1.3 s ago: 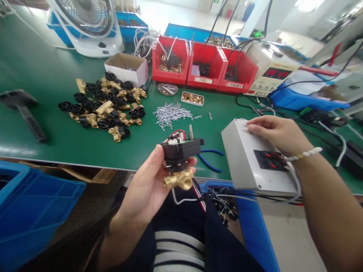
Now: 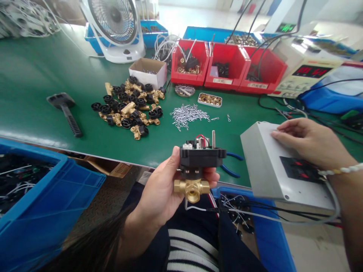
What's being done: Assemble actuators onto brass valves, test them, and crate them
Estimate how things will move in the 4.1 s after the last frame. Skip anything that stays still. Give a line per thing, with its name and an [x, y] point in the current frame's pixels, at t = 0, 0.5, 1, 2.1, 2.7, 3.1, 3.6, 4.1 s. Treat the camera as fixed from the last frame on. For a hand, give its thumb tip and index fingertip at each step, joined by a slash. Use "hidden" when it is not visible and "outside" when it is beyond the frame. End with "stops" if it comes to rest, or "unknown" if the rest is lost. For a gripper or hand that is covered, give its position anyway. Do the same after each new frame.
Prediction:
black actuator with brass valve: [199, 165] [198, 166] [201, 167] [197, 164] [177, 171] [202, 163] stops
left hand: [177, 149]/[207, 158] [176, 148]/[205, 158] [180, 150]/[207, 157] [178, 151]/[204, 159] [186, 154]/[205, 158] [190, 153]/[197, 145] [191, 152]/[193, 147] [190, 150]/[193, 147]
right hand: [271, 135]/[277, 132] [280, 129]/[281, 133] [282, 128]/[280, 134] [282, 125]/[280, 134] [290, 118]/[283, 135] [281, 124]/[277, 133] [279, 129]/[277, 133] [278, 131]/[277, 133]

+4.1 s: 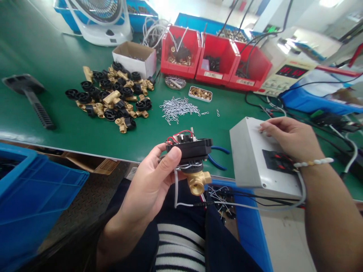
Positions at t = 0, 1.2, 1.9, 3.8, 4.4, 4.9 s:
black actuator with brass valve: [192, 156] [193, 157] [189, 157] hidden [135, 144] [150, 149]
gray test cable with black connector: [269, 207] [269, 207] [269, 207] hidden hidden [278, 214]
left hand: [180, 143]/[183, 140] [178, 143]/[184, 141] [172, 140]/[184, 139] unknown

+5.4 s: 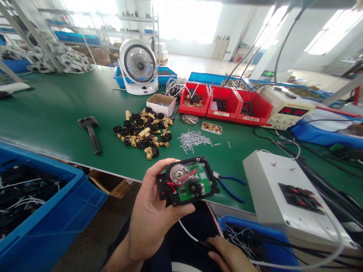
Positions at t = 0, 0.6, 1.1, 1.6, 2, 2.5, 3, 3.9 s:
black actuator with brass valve: [188, 182] [181, 176] [182, 174] [178, 178] [177, 185] [192, 197] [210, 211] [215, 209]
gray test cable with black connector: [301, 267] [296, 265] [296, 261] [289, 261] [302, 245] stops
left hand: [195, 201]/[174, 161] [176, 172]/[175, 160] [165, 162]/[177, 161] [161, 164]/[188, 171] [177, 175]/[192, 172] [165, 172]/[190, 171] [177, 201]/[189, 178] [193, 212]/[192, 181]
right hand: [210, 251]/[202, 244] [208, 252]/[200, 247] [207, 253]/[200, 247] [206, 252]/[199, 247] [292, 166]/[291, 164] [269, 155]/[275, 163] [274, 155]/[275, 165] [265, 153]/[273, 164]

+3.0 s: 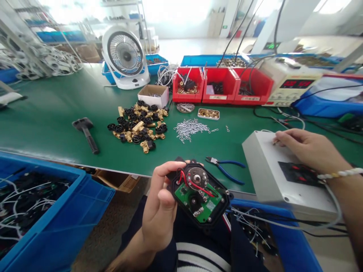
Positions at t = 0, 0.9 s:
left hand: [163, 188]/[179, 165] [176, 196]/[179, 167]
right hand: [273, 133]/[275, 143] [264, 133]/[273, 143]

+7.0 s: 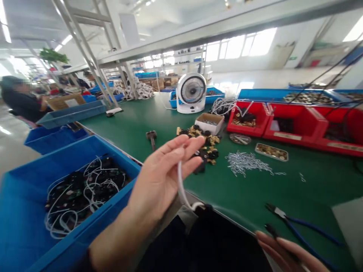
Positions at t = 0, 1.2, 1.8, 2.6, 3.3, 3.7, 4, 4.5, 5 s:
black actuator with white cable: [202, 211] [248, 193] [233, 189] [225, 190] stops
left hand: [183, 151]/[185, 141] [272, 215]/[269, 208] [230, 208]/[234, 211] outside outside outside [297, 271]/outside outside [230, 190]/[222, 178]

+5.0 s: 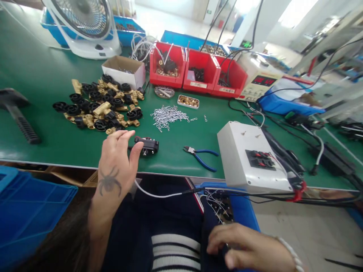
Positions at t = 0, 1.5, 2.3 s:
black actuator with white cable: [146, 147] [178, 179] [165, 165]
left hand: [146, 144]/[140, 134] [184, 202]/[171, 158] [143, 143]/[144, 144]
right hand: [226, 248]/[212, 249] [258, 173]/[258, 123] [165, 179]/[170, 150]

